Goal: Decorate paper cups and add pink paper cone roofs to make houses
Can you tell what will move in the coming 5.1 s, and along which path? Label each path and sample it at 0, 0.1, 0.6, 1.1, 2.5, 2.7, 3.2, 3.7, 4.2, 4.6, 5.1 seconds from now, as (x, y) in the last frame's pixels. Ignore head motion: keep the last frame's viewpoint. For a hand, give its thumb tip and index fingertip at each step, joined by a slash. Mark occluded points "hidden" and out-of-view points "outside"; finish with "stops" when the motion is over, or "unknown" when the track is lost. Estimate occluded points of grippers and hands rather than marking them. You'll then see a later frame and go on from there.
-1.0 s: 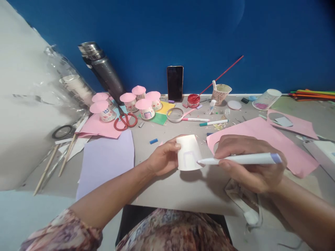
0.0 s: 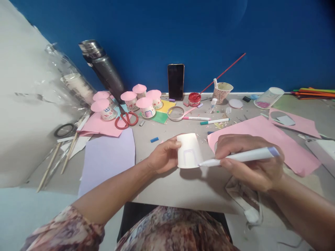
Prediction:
white marker with lavender end: (239, 158) (238, 156) (238, 154) (242, 154) (235, 157) (236, 158) (235, 157) (236, 156) (238, 153) (241, 148) (230, 157)
left hand: (184, 144)/(197, 138) (184, 144)/(196, 138) (184, 144)/(190, 137) (185, 144)/(191, 137) (189, 146)/(190, 140) (190, 146)/(190, 140) (191, 146)/(190, 141) (191, 146)/(190, 142) (187, 145)/(190, 141) stops
right hand: (220, 158)/(217, 164) (220, 157)/(217, 164) (218, 150)/(213, 157) (218, 150)/(215, 156) (213, 154)/(210, 158) (214, 156)/(212, 161) (213, 156)/(212, 161) (215, 155)/(213, 161) (219, 150)/(216, 157) (220, 147)/(214, 152) (212, 155)/(208, 158)

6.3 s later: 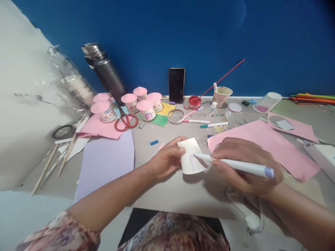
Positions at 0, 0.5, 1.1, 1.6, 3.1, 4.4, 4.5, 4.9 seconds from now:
white marker with lavender end: (234, 164) (234, 163) (236, 159) (239, 154) (233, 156) (232, 162) (233, 157) (229, 162)
right hand: (213, 158)/(211, 164) (214, 157)/(213, 163) (215, 153)/(214, 162) (218, 151)/(217, 161) (214, 155)/(214, 163) (214, 160)/(211, 168) (215, 158)/(213, 165) (213, 159)/(211, 167)

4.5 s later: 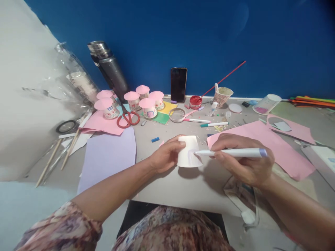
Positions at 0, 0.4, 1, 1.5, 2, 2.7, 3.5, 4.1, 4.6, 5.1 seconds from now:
white paper cup: (188, 151) (188, 152) (188, 152) (187, 151) (187, 148) (184, 144) (182, 140) (186, 143) stops
white marker with lavender end: (231, 153) (227, 157) (229, 154) (232, 147) (240, 127) (227, 124) (225, 124) (227, 122) (226, 121) (234, 127)
bright blue marker cap: (155, 139) (155, 139) (155, 139) (155, 139) (155, 139) (155, 139) (155, 139) (155, 139) (157, 134) (183, 136)
right hand: (214, 153)/(212, 160) (212, 155)/(210, 162) (213, 153)/(212, 161) (215, 149)/(213, 154) (229, 123)/(224, 128) (223, 117)/(218, 123) (220, 117)/(220, 125) (221, 116)/(221, 122) (220, 117)/(220, 123) (234, 122)/(221, 129)

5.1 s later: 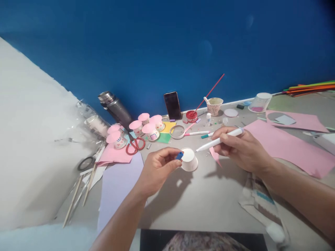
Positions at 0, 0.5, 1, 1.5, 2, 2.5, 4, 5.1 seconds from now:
white paper cup: (189, 160) (189, 160) (189, 160) (189, 158) (176, 145) (173, 148) (173, 145) (171, 146)
white marker with lavender end: (219, 140) (225, 140) (214, 150) (209, 131) (201, 152) (200, 155) stops
bright blue marker cap: (180, 155) (189, 159) (192, 158) (196, 131) (189, 151) (187, 149) stops
left hand: (184, 162)/(184, 154) (192, 164)/(193, 162) (191, 161)/(195, 158) (189, 168)/(185, 149) (171, 144)/(176, 142) (167, 145)/(179, 143) (171, 147)/(172, 140) (166, 145)/(168, 141)
right hand: (218, 135)/(213, 141) (220, 136)/(215, 142) (206, 145)/(203, 152) (213, 129)/(208, 130) (202, 153)/(198, 152) (207, 142)/(205, 147) (218, 130)/(216, 132) (207, 157)/(211, 158)

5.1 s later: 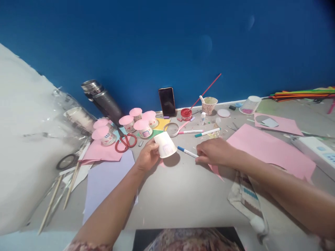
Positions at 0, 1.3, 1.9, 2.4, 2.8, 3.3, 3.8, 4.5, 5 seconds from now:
white paper cup: (165, 145) (177, 154) (177, 154) (177, 154) (177, 154) (177, 154) (178, 154) (182, 165) (182, 166)
white marker with lavender end: (193, 155) (189, 147) (180, 141) (180, 144) stops
bright blue marker cap: (181, 149) (173, 146) (168, 142) (168, 145) (168, 148) stops
white marker with blue end: hidden hidden hidden (203, 151) (204, 158) (249, 119) (217, 131) (217, 150) (216, 160)
dark blue marker cap: hidden hidden (213, 154) (190, 153) (181, 163) (154, 140) (158, 145) (164, 152) (164, 152)
large pink paper sheet with curved cutouts: (264, 150) (264, 150) (275, 149) (264, 151) stops
left hand: (160, 144)/(163, 139) (170, 146)/(174, 144) (166, 144)/(167, 142) (178, 164)/(178, 149) (185, 169)/(183, 170) (157, 143)/(155, 156) (178, 161)/(173, 143) (173, 154)/(187, 148) (174, 155)/(190, 152)
right hand: (200, 156)/(204, 157) (200, 147)/(198, 148) (221, 150)/(220, 149) (199, 152)/(197, 152) (202, 165)/(199, 160) (235, 115)/(228, 125) (210, 127)/(208, 132) (206, 150)/(207, 151) (205, 160)/(201, 161)

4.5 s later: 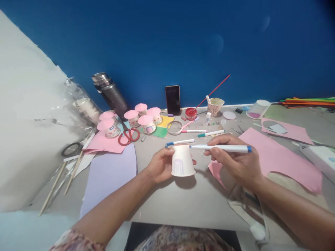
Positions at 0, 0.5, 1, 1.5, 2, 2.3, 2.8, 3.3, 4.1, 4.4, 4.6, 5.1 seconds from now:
white marker with blue end: (220, 148) (219, 158) (218, 157) (218, 158) (219, 158) (218, 157) (218, 160) (221, 158) stops
right hand: (209, 147)/(210, 149) (207, 157)/(204, 157) (207, 157)/(203, 157) (206, 157)/(204, 157) (208, 156)/(206, 157) (208, 156)/(206, 156) (205, 160)/(203, 163) (209, 158)/(206, 159) stops

